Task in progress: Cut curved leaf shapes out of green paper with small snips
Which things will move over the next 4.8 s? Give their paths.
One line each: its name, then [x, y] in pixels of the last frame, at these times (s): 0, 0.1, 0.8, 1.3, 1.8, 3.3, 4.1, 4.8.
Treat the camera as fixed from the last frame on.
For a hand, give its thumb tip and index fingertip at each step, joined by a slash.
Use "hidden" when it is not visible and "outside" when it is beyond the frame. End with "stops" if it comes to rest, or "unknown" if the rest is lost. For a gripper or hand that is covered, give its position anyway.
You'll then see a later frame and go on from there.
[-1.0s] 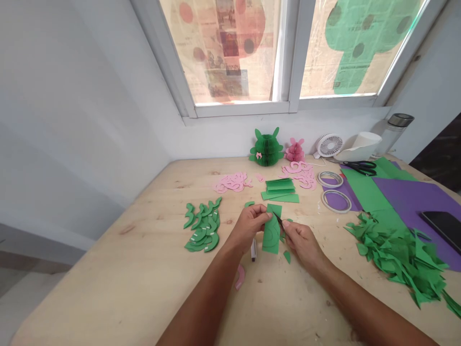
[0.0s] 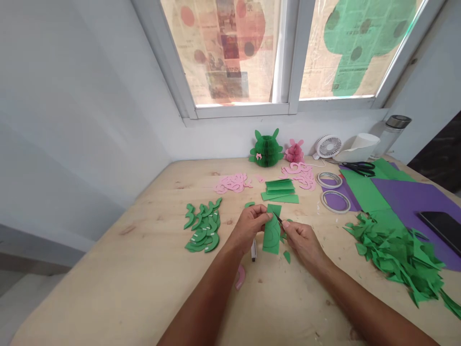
folded green paper strip: [272, 230] [272, 229] [283, 222] [264, 211] [280, 236] [277, 204] [271, 199] [267, 199]
small snips: [281, 225] [281, 225] [289, 221] [296, 218] [303, 210] [301, 214] [293, 221] [286, 224]
left hand: [275, 216]/[269, 220] [275, 215]/[269, 220] [278, 216]/[272, 217] [264, 209]/[262, 204] [281, 233]/[286, 222] [287, 222]/[285, 223] [278, 216]/[277, 218] [271, 215]/[272, 216]
right hand: [284, 222]/[284, 241] [284, 222]/[282, 239] [288, 217]/[285, 233] [286, 220]/[286, 226] [292, 216]/[294, 222] [289, 218]/[291, 224] [294, 213]/[285, 225] [287, 220]/[284, 238]

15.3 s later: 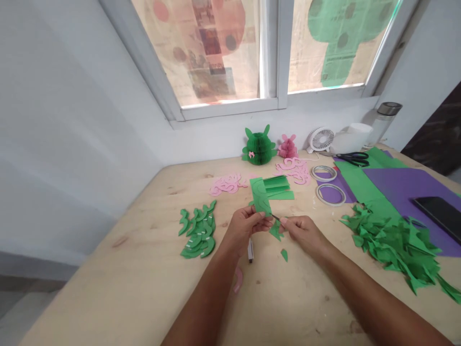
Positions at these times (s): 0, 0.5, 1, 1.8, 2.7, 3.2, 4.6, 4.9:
folded green paper strip: [260, 197] [263, 196] [280, 208] [267, 201] [263, 200] [264, 198] [264, 195] [262, 195]
small snips: [278, 219] [289, 210] [295, 209] [287, 210] [280, 218] [279, 220] [281, 217] [281, 216]
left hand: [268, 213]/[268, 217] [268, 213]/[266, 217] [282, 222]/[279, 224] [274, 216]/[270, 219] [270, 215]/[268, 217] [270, 213]/[269, 216] stops
right hand: [281, 219]/[281, 237] [284, 214]/[286, 226] [284, 216]/[291, 222] [290, 209]/[282, 223] [282, 217]/[279, 233] stops

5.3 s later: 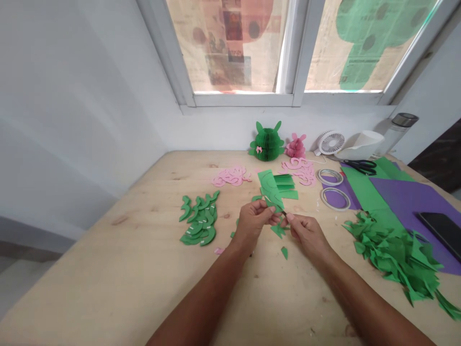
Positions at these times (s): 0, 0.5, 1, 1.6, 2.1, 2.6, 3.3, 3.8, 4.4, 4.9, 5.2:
folded green paper strip: [271, 191] [270, 191] [270, 191] [271, 191] [270, 191] [270, 191] [270, 191] [267, 195] [267, 195] [266, 195] [281, 205]
small snips: [286, 215] [286, 216] [285, 215] [285, 215] [285, 215] [285, 215] [285, 215] [283, 217] [283, 218] [291, 210] [298, 210]
left hand: [279, 208]/[276, 211] [278, 208]/[275, 212] [279, 208]/[274, 212] [279, 208]/[274, 211] [278, 209]/[275, 212] [279, 208]/[275, 212] [277, 206]/[275, 209] [273, 204]/[269, 211] [273, 204]/[268, 212] [271, 204]/[266, 211] [285, 214]/[280, 219]
right hand: [287, 215]/[283, 231] [287, 215]/[283, 231] [287, 215]/[283, 230] [287, 216]/[283, 231] [286, 216]/[283, 231] [286, 216]/[283, 231] [287, 215]/[284, 232] [284, 218]/[282, 235] [284, 218]/[283, 234] [292, 212]/[285, 224] [289, 216]/[290, 222]

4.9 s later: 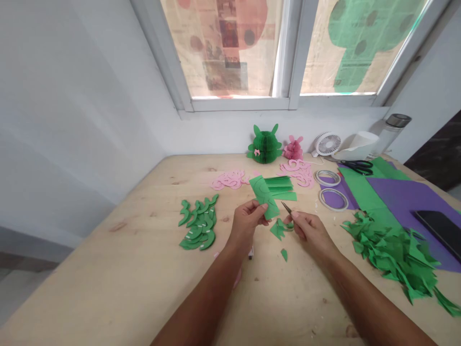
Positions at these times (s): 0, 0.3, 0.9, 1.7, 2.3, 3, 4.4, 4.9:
folded green paper strip: [264, 197] [279, 207] [282, 202] [274, 208] [271, 224] [272, 228] [271, 223] [272, 223]
small snips: [290, 211] [297, 211] [300, 210] [298, 212] [296, 215] [291, 211] [282, 214] [283, 214]
left hand: [270, 206]/[265, 213] [283, 216]/[279, 221] [280, 216]/[280, 215] [283, 219]/[281, 221] [281, 226]/[282, 225] [279, 215]/[274, 218] [275, 209]/[272, 214] [275, 209]/[271, 214]

